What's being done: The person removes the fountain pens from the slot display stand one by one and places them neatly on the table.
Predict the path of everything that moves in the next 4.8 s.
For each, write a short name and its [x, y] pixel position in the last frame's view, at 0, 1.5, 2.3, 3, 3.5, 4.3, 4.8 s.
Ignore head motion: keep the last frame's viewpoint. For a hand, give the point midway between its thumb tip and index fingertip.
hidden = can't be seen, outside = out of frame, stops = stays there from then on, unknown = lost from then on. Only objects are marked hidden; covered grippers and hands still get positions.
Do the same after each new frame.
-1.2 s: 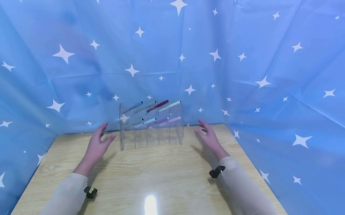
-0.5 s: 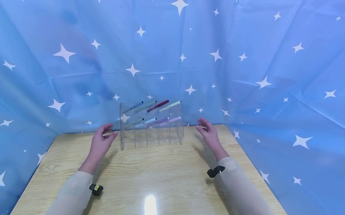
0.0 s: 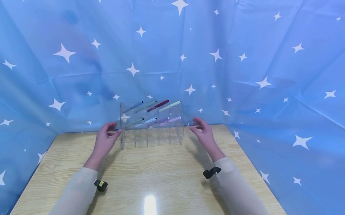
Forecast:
pale pink fountain pen: [170, 121] [170, 121] [169, 120] [176, 116] [184, 117] [165, 133] [150, 148]
left hand: [123, 126] [128, 133] stops
right hand: [197, 122] [180, 118] [174, 119] [181, 115] [189, 116] [169, 130] [155, 137]

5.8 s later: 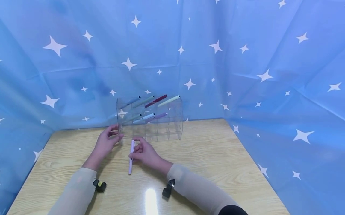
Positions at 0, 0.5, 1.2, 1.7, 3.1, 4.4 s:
right hand: [135, 148] [131, 150] [129, 152] [130, 152] [164, 123] [159, 116]

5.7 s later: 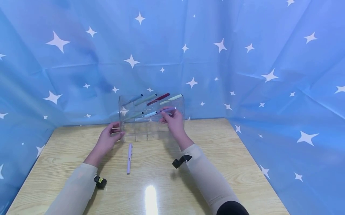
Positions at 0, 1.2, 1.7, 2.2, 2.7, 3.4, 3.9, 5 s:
purple fountain pen: [164, 112] [161, 127] [153, 137] [144, 145] [138, 152] [135, 156] [134, 157] [133, 159]
right hand: [166, 110] [163, 124] [157, 130] [149, 137] [143, 144] [139, 148] stops

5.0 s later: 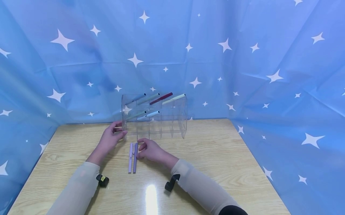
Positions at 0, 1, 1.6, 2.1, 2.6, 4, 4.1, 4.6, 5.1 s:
light blue fountain pen: [149, 115] [149, 115] [149, 115] [148, 116] [151, 114] [160, 123] [160, 125] [160, 129] [160, 132]
right hand: [141, 149] [162, 117] [154, 114] [150, 114] [152, 113] [163, 121] stops

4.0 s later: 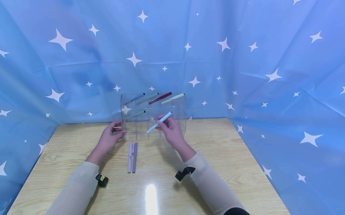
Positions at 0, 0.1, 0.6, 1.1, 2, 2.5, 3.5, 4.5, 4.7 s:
light blue fountain pen: [160, 122] [159, 124] [159, 128] [159, 132] [148, 148] [141, 153] [138, 157] stops
right hand: [162, 121] [161, 121] [160, 123] [163, 122] [151, 138] [144, 145] [141, 148] [144, 141] [146, 133]

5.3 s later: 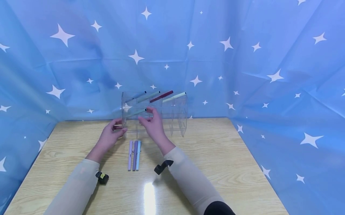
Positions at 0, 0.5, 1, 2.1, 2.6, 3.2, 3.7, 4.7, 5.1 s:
sage green fountain pen: [137, 113] [137, 113] [134, 114] [147, 110] [145, 122] [143, 133] [144, 145] [143, 153] [142, 154]
right hand: [146, 112] [139, 112] [137, 113] [149, 108] [147, 118] [148, 126] [149, 136] [146, 145] [146, 146]

